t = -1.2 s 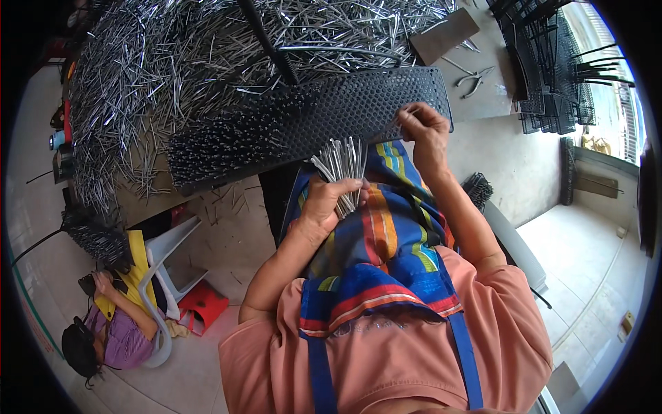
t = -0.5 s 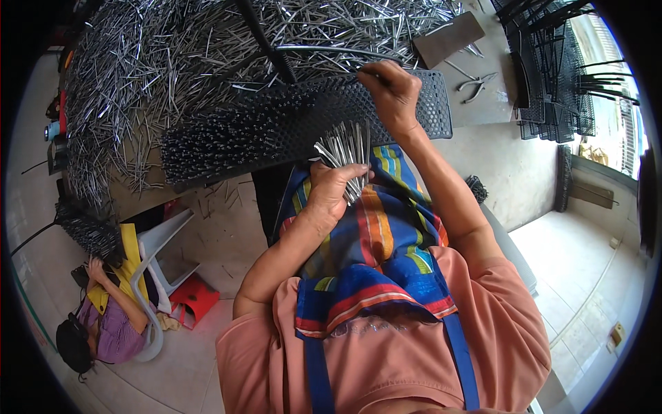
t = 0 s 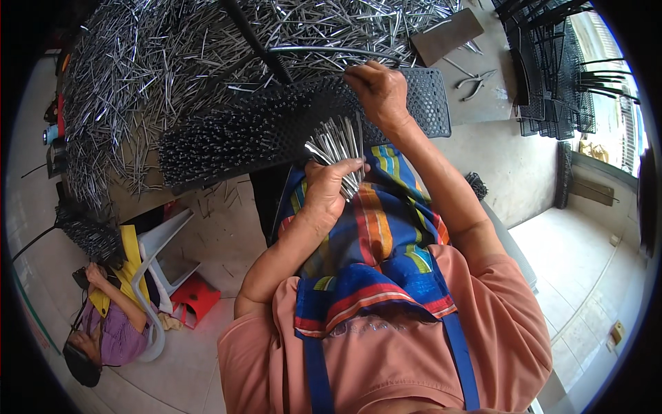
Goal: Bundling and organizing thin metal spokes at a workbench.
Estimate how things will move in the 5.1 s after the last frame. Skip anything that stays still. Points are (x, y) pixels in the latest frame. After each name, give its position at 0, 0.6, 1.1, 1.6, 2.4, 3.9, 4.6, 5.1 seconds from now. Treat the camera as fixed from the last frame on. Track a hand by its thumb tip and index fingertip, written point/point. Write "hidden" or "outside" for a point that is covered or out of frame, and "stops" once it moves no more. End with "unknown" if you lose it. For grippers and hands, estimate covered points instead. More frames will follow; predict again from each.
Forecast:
bundle of thin metal spokes: (339, 151) (335, 146) (330, 146) (338, 142) (337, 138) (347, 128) (347, 137) (330, 153)
single thin metal spoke: (360, 135) (356, 129) (373, 123) (357, 80) hidden hidden hidden hidden
single thin metal spoke: hidden hidden hidden hidden hidden (367, 118) (365, 122) (364, 133)
left hand: (360, 163)/(353, 147) (356, 156)/(348, 140) (355, 152)/(346, 140) (361, 149)/(355, 141) (360, 145)/(353, 135) (367, 140)/(361, 128) (366, 150)/(361, 134) (353, 161)/(347, 145)
right hand: (348, 77)/(351, 74) (359, 87)/(362, 84) (383, 98)/(384, 102) (373, 74)/(375, 70) (358, 78)/(357, 70) (387, 63)/(387, 58) (378, 81)/(380, 75) (363, 114)/(369, 121)

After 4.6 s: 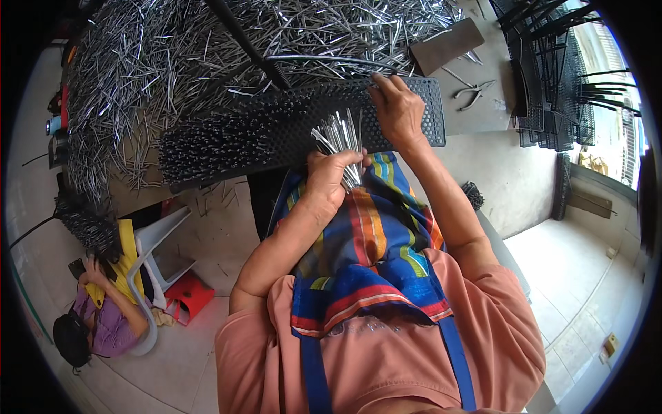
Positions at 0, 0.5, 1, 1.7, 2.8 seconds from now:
bundle of thin metal spokes: (341, 144) (324, 159) (312, 156) (312, 153) (321, 149)
single thin metal spoke: (360, 129) (358, 140) (319, 94) hidden hidden
left hand: (359, 157)/(356, 141) (346, 167)/(341, 152) (334, 160)/(330, 153) (337, 157)/(333, 148) (341, 157)/(337, 140)
right hand: (375, 89)/(376, 83) (358, 122)/(363, 128) (330, 93)/(332, 87) (337, 122)/(341, 121) (340, 123)/(338, 113)

